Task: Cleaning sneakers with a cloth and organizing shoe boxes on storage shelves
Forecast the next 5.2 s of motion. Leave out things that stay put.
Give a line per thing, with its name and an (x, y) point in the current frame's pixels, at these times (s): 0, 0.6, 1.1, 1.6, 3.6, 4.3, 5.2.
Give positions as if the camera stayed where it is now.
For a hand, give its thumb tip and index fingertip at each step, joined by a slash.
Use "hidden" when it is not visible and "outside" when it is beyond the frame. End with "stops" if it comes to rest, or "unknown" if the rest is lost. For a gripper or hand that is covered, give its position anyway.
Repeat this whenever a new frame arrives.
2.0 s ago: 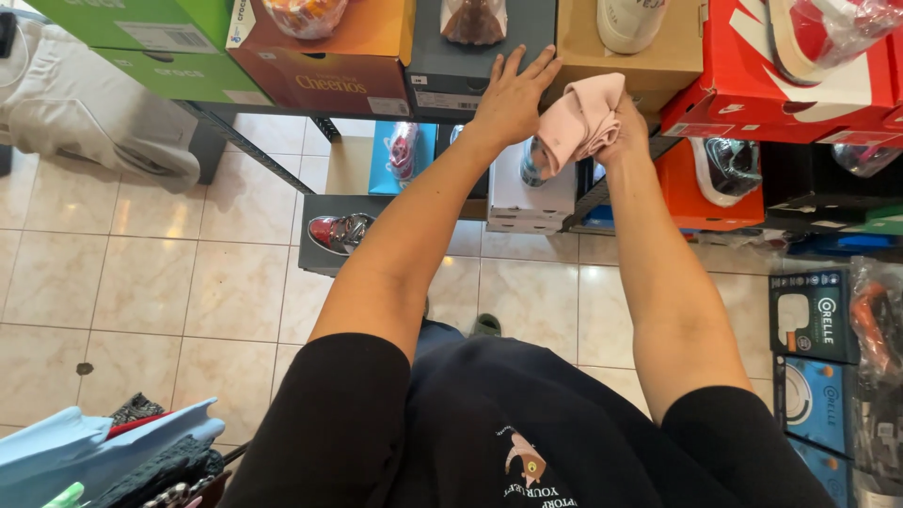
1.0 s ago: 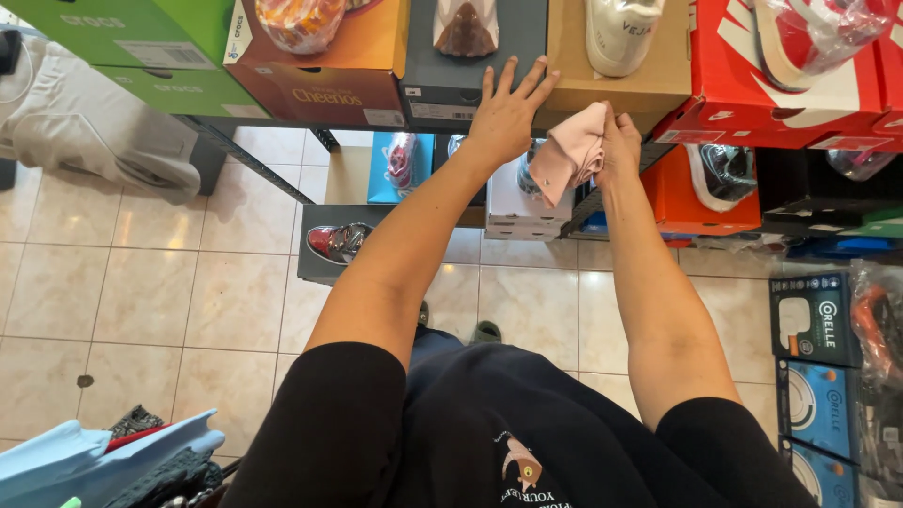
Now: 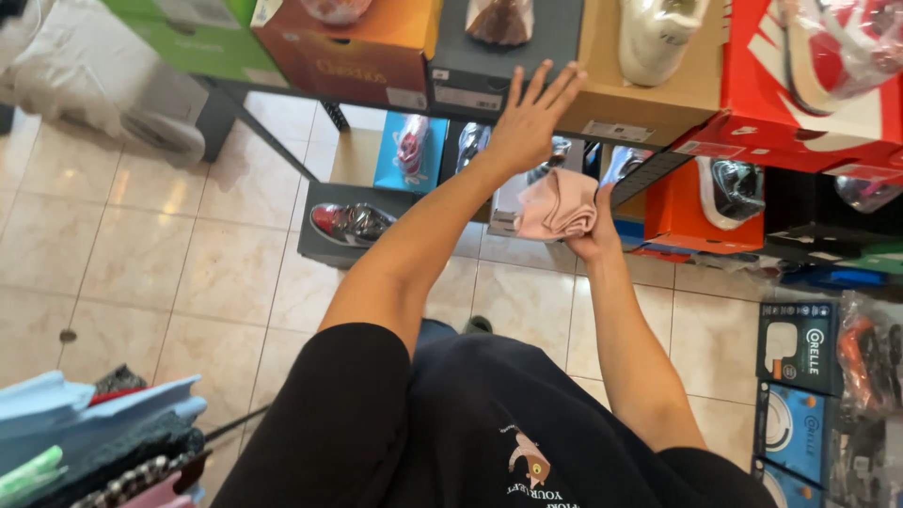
pink cleaning cloth: (559, 206) (449, 305) (456, 329) (422, 387) (447, 296) (564, 445) (445, 336)
left hand: (545, 133)/(581, 75) (436, 295)/(436, 292) (359, 371)/(351, 367) (365, 391)/(353, 355) unknown
right hand: (609, 182)/(563, 178) (449, 313)/(455, 287) (463, 334)/(461, 325) (412, 405)/(408, 383) (452, 300)/(437, 289) (581, 456)/(576, 455) (443, 332)/(447, 318)

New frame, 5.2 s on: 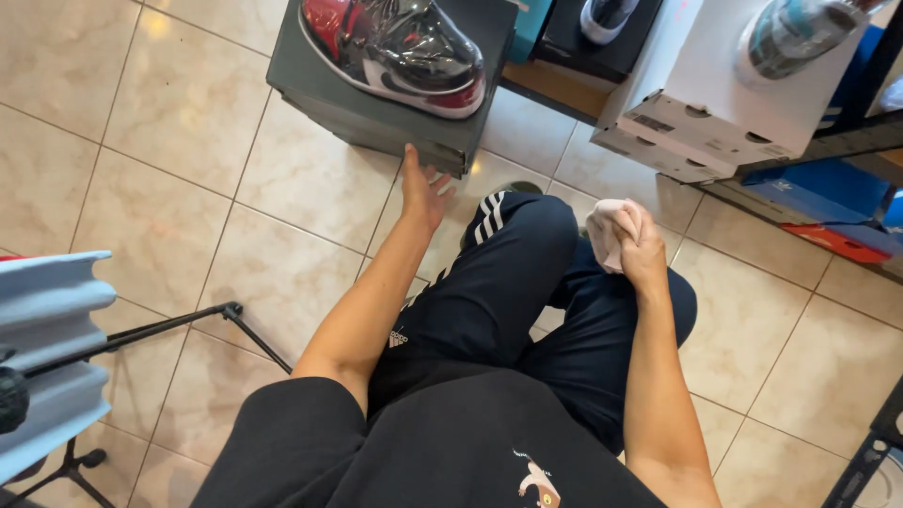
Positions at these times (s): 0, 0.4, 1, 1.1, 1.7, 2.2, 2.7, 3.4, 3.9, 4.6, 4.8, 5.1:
pink cleaning cloth: (611, 231) (592, 186) (609, 204) (607, 214) (625, 275) (503, 215) (507, 226) (550, 192) (658, 249) (651, 247) (663, 250) (655, 244)
red, black and white plastic-wrapped sneaker: (392, 49) (392, 49) (392, 49) (367, 4) outside (544, 205) (555, 213) (525, 185) (710, 43) (784, 18) stops
black Jordan shoe box with gold logo: (388, 71) (388, 71) (388, 71) (388, 71) (388, 71) (388, 71) (388, 71) (388, 71) (388, 71) (388, 71) (388, 71) (415, 18)
left hand: (406, 140)/(413, 160) (437, 182)/(441, 178) (475, 81)/(383, 66) (469, 36)/(364, 24) (384, 54)/(317, 11) (477, 263)/(470, 197) (494, 275)/(487, 210) (455, 189)/(473, 214) (677, 127)/(623, 74) (710, 90)/(686, 69) (510, 99)/(488, 129) (425, 102)/(385, 110)
right hand: (614, 222)/(625, 200) (589, 182)/(597, 161) (618, 199)/(624, 190) (617, 213)/(616, 202) (665, 295)/(651, 271) (512, 268)/(501, 207) (520, 260)/(521, 211) (540, 234)/(538, 201) (656, 264)/(658, 253) (654, 272)/(654, 263) (668, 268)/(672, 258) (663, 258)/(673, 250)

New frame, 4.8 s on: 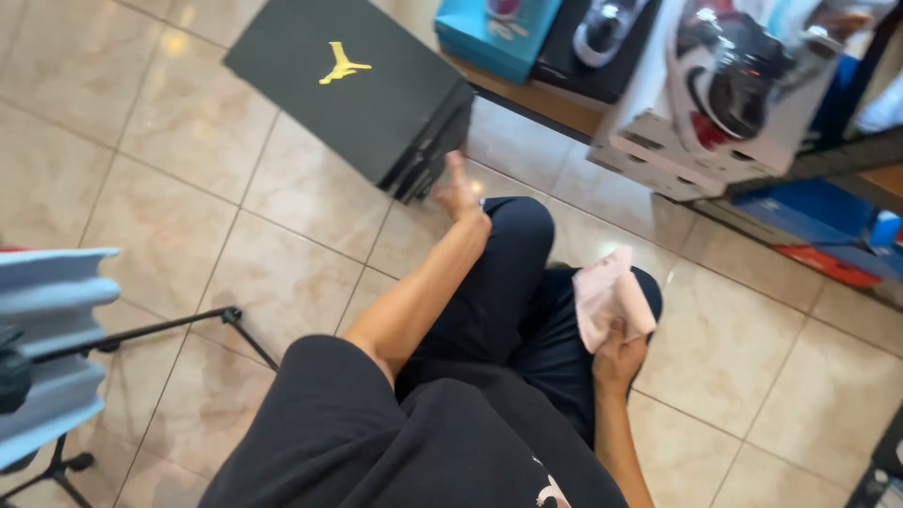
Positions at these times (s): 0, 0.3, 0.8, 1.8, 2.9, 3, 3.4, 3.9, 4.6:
pink cleaning cloth: (611, 299) (601, 294) (597, 287) (589, 232) (716, 307) (718, 308) (538, 144) (752, 460) (617, 268)
black Jordan shoe box with gold logo: (346, 71) (335, 93) (341, 97) (478, 280) (488, 284) (490, 287) (492, 291) (497, 286) (519, 292)
left hand: (458, 149)/(444, 174) (375, 153)/(339, 160) (386, 171)/(361, 190) (415, 201)/(421, 175) (432, 140)/(447, 92) (434, 138)/(453, 91) (398, 122)/(477, 104) (416, 274)/(443, 232) (415, 266)/(406, 215)
right hand: (615, 319)/(620, 307) (608, 310)/(619, 300) (605, 302)/(617, 289) (543, 256)/(565, 219) (758, 368)/(779, 305) (756, 368)/(777, 302) (537, 192)/(515, 133) (758, 474)/(741, 435) (552, 286)/(591, 259)

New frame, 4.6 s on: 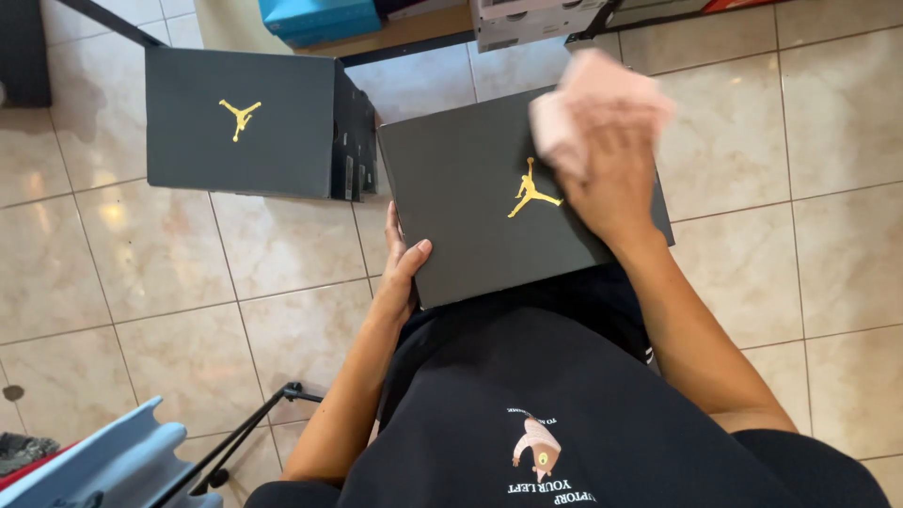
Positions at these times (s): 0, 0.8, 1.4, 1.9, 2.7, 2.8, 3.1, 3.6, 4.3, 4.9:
pink cleaning cloth: (598, 107) (723, 187) (728, 242) (730, 270) (707, 221) (736, 212) (739, 178) (731, 234) (742, 65) (720, 127)
black Jordan shoe box with gold logo: (525, 195) (576, 215) (798, 190) (763, 173) (678, 97) (678, 97) (678, 97) (678, 97) (678, 97) hidden
black Jordan shoe box with gold logo: (243, 121) (243, 121) (243, 121) (243, 121) (309, 112) (309, 125) (278, 167) (263, 202) (354, 181) (651, 183)
left hand: (423, 239)/(388, 202) (472, 261)/(434, 207) (643, 136)/(625, 96) (567, 255)/(543, 200) (359, 157)/(352, 184) (371, 181)/(357, 190) (336, 238)/(329, 264) (327, 245)/(331, 254) (337, 283)/(351, 264) (518, 207)/(481, 183)
right hand: (551, 169)/(569, 117) (696, 204)/(691, 197) (781, 293)/(756, 265) (731, 239)/(705, 259) (733, 237)/(713, 244) (729, 212)/(710, 222) (734, 182)/(715, 189) (736, 227)/(712, 228) (825, 103)/(804, 17) (679, 185)/(694, 125)

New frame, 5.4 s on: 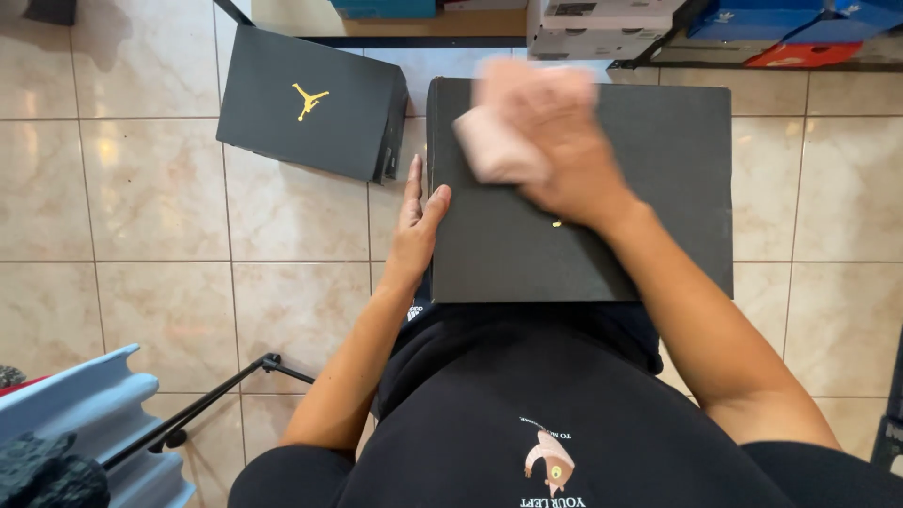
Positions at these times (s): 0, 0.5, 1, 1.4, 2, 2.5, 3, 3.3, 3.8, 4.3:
pink cleaning cloth: (519, 116) (747, 192) (836, 239) outside outside outside (866, 319) (758, 217) (772, 254) (749, 287)
black Jordan shoe box with gold logo: (581, 193) (581, 195) (622, 211) (664, 194) (630, 179) (643, 170) (730, 214) (610, 184) (685, 169) (701, 195)
left hand: (442, 195)/(426, 159) (445, 188)/(433, 153) (432, 281)/(435, 210) (459, 306)/(489, 217) outside outside (478, 301)/(531, 202) (462, 201)/(442, 149) (584, 140)/(553, 82) (640, 145)/(623, 123)
right hand: (527, 167)/(519, 108) (728, 209)/(755, 177) (825, 277)/(735, 246) outside (550, 12)/outside (566, 16)/outside outside/(893, 258) (735, 234)/(720, 225) (752, 269)/(719, 237) (741, 284)/(717, 273)

